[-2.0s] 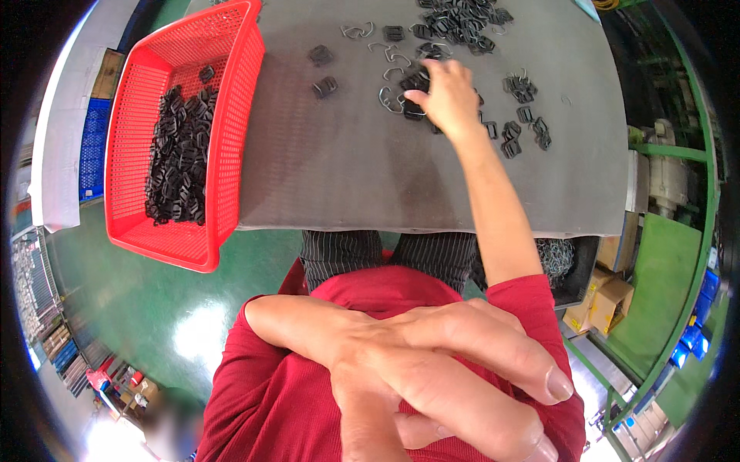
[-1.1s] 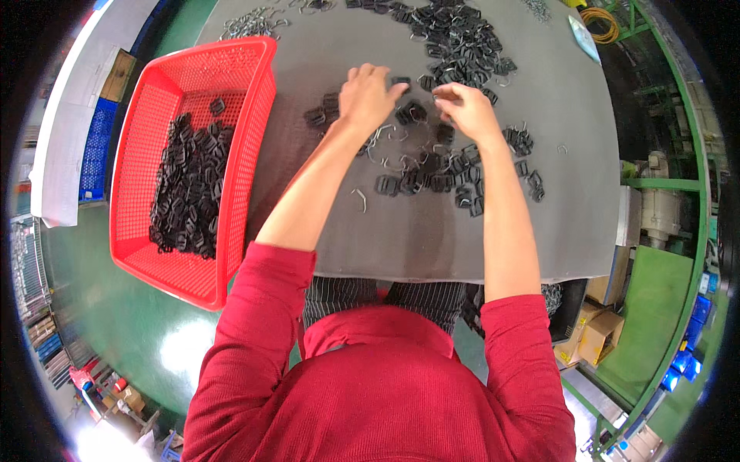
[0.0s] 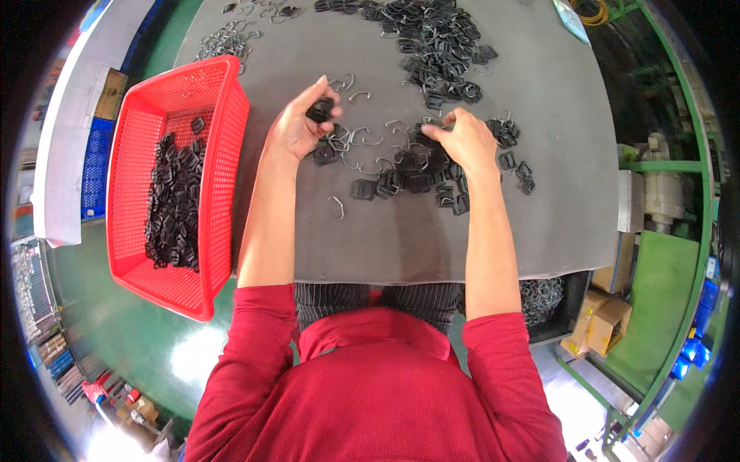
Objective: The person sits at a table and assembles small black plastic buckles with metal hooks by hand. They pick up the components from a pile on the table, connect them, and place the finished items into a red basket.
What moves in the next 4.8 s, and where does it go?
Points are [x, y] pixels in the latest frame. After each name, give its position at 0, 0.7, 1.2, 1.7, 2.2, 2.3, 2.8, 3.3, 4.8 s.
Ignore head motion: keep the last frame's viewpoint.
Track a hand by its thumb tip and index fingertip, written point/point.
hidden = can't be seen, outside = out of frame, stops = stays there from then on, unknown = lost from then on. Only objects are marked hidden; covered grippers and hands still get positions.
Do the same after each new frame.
handful of black plastic buckles: [320, 110] [277, 135] [263, 141] [260, 174] [316, 158] [314, 156] [304, 149] [293, 141] hidden
handful of black plastic buckles: [439, 131] [388, 116] [362, 115] hidden hidden hidden hidden [375, 179] hidden
left hand: [325, 82]/[333, 94] [300, 129]/[286, 127] [284, 129]/[273, 127] [245, 147]/[259, 141] [331, 162]/[314, 149] [339, 161]/[320, 144] [304, 143]/[288, 143] [311, 143]/[308, 137] [225, 162]/[223, 150]
right hand: [428, 135]/[452, 128] [364, 97]/[367, 93] [331, 103]/[337, 109] [320, 147]/[336, 130] [330, 137]/[337, 127] [318, 133]/[324, 124] [345, 178]/[356, 155] [365, 186]/[376, 170] [271, 140]/[276, 107]

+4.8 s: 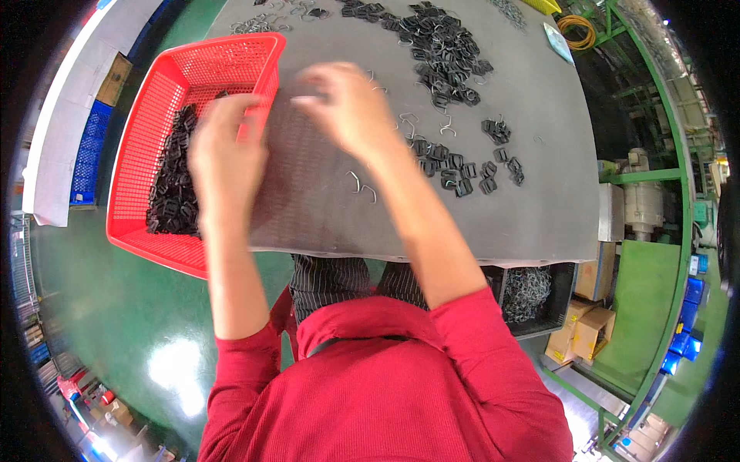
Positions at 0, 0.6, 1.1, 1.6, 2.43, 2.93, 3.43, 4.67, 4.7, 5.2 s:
handful of black plastic buckles: hidden hidden [415, 157] [400, 161] [382, 152] [419, 152] [457, 154] [435, 143] [433, 143] [154, 178]
handful of black plastic buckles: hidden [488, 158] [459, 165] [434, 164] [410, 144] [472, 177] [529, 213] [477, 185] [472, 183] [417, 158]
left hand: [264, 117]/[263, 107] [390, 103]/[390, 100] [424, 152]/[408, 141] [400, 166]/[386, 157] [385, 157]/[371, 144] [451, 147]/[443, 151] [488, 140]/[483, 147] [439, 143]/[427, 141] [436, 141]/[426, 141] [163, 160]/[153, 159]
right hand: [307, 107]/[315, 80] [485, 143]/[480, 140] [452, 166]/[460, 167] [427, 170]/[444, 161] [404, 153]/[415, 147] [501, 193]/[514, 178] [537, 198]/[529, 193] [462, 182]/[469, 176] [457, 182]/[465, 174] [401, 172]/[411, 161]

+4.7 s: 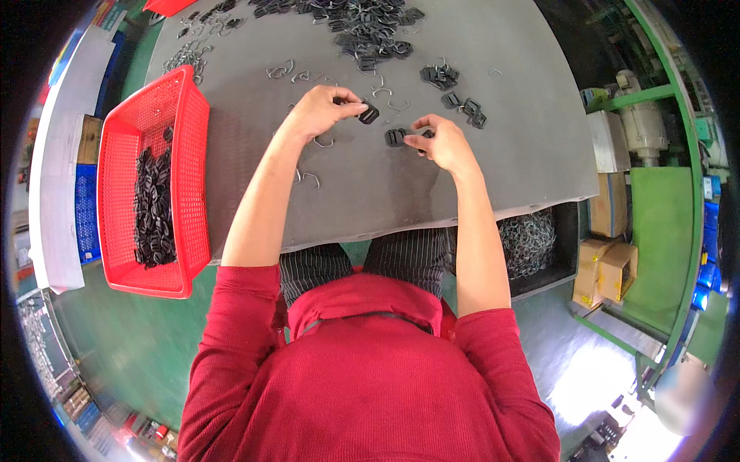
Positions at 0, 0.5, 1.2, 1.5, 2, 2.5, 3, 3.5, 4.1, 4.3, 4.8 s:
handful of black plastic buckles: [363, 111] [123, 227] hidden hidden hidden hidden hidden hidden hidden hidden hidden
handful of black plastic buckles: [425, 139] [350, 131] hidden hidden hidden hidden hidden hidden hidden hidden hidden
small tangle of black buckles and hooks: [439, 76] [439, 76] [435, 72] [435, 91] [420, 105] [443, 107] [472, 118] [455, 118] [462, 120] [459, 120] [448, 113]
handful of black plastic buckles: hidden hidden hidden hidden [393, 98] [417, 105] [381, 81] [397, 90] [405, 79] [408, 86] [165, 155]
left hand: [364, 108]/[357, 111] [125, 211]/[118, 212] [377, 85]/[381, 74] [426, 78]/[429, 64] [400, 76]/[403, 76] [419, 90]/[404, 93] [399, 75]/[383, 84] [405, 102]/[388, 88] [413, 84]/[392, 77] [411, 94]/[395, 80] [181, 141]/[177, 143]
right hand: [407, 142]/[417, 131] [337, 150]/[347, 135] [421, 74]/[427, 57] [444, 86]/[446, 73] [434, 95]/[445, 89] [446, 111]/[456, 104] [466, 110]/[477, 113] [447, 114]/[457, 113] [494, 112]/[490, 114] [464, 127]/[471, 122] [452, 118]/[458, 121]

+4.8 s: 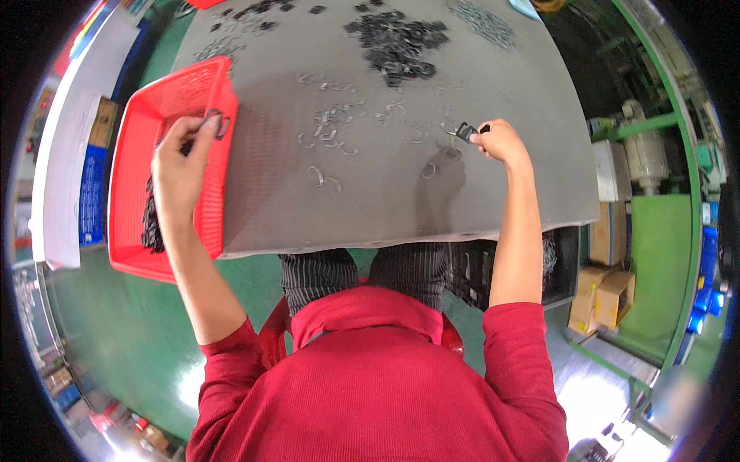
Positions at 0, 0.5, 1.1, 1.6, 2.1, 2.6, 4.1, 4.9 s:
clump of black buckles and metal hooks: [405, 69] [405, 69] [401, 56] [457, 96] [438, 126] hidden hidden hidden
handful of black plastic buckles: hidden hidden hidden hidden [404, 96] [376, 80] [345, 230] [268, 125]
handful of black plastic buckles: hidden hidden hidden hidden hidden [410, 128] [413, 95] [430, 126]
left hand: [216, 124]/[210, 127] [140, 178]/[134, 170] [386, 72]/[393, 41] [362, 85]/[359, 83] [404, 101]/[401, 86] [368, 80]/[368, 76] [349, 227]/[329, 217] [288, 113]/[282, 115]
right hand: [469, 138]/[474, 142] [163, 141]/[169, 105] [405, 84]/[416, 43] [452, 101]/[450, 88] [461, 86]/[457, 86] [393, 135]/[403, 127] [394, 99]/[401, 99] [423, 106]/[419, 110]

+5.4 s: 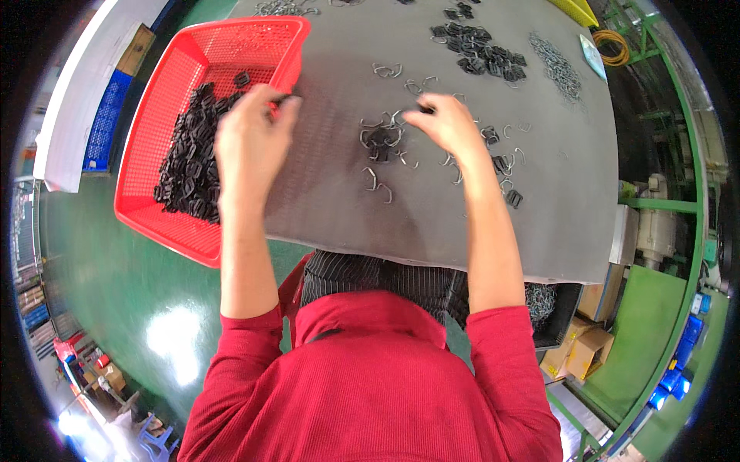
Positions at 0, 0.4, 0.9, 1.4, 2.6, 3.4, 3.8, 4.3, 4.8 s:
handful of black plastic buckles: hidden hidden [361, 156] [473, 152] [436, 135] [481, 152] [505, 162] [481, 201] [438, 136]
handful of black plastic buckles: hidden hidden [449, 129] [514, 157] [476, 138] [491, 157] [541, 215] [528, 197] [480, 139]
left hand: [294, 102]/[279, 99] [192, 134]/[180, 121] [369, 160]/[365, 148] [471, 169]/[470, 147] [455, 132]/[449, 130] [481, 163]/[479, 147] [504, 159]/[502, 156] [483, 211]/[477, 197] [438, 142]/[438, 130]
right hand: [405, 120]/[412, 105] [318, 97]/[322, 75] [449, 133]/[454, 127] [522, 149]/[522, 147] [481, 139]/[487, 135] [490, 167]/[498, 154] [547, 195]/[535, 197] [535, 176]/[525, 180] [472, 121]/[471, 117]

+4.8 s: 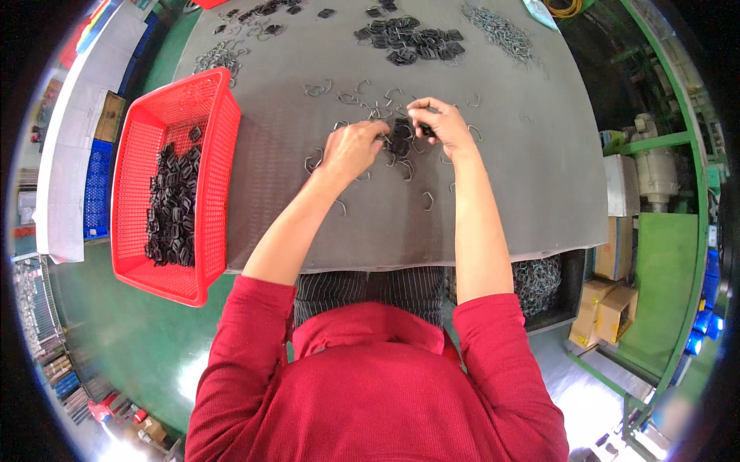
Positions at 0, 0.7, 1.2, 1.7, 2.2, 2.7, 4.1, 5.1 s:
handful of black plastic buckles: [383, 139] [384, 156] [197, 178] hidden hidden hidden hidden hidden
handful of black plastic buckles: [427, 129] [457, 140] [330, 132] hidden hidden hidden hidden hidden
clump of black buckles and metal hooks: [414, 40] [414, 40] [414, 40] [414, 40] [416, 44] [436, 88] [439, 109] [439, 109]
handful of black plastic buckles: hidden hidden hidden hidden hidden hidden [380, 67] [379, 85]
handful of black plastic buckles: hidden hidden hidden hidden hidden [479, 87] [448, 76] [472, 101]
left hand: [383, 144]/[382, 132] [384, 154]/[373, 137] [204, 171]/[198, 166] [307, 112]/[293, 74] [412, 62]/[404, 33] [387, 61]/[375, 73] [401, 51]/[398, 60] [394, 87]/[388, 89]
right hand: [413, 114]/[412, 109] [439, 137]/[451, 144] [297, 140]/[314, 139] [349, 78]/[356, 37] [421, 65]/[421, 39] [469, 86]/[465, 76] [444, 75]/[447, 79] [454, 97]/[459, 96]

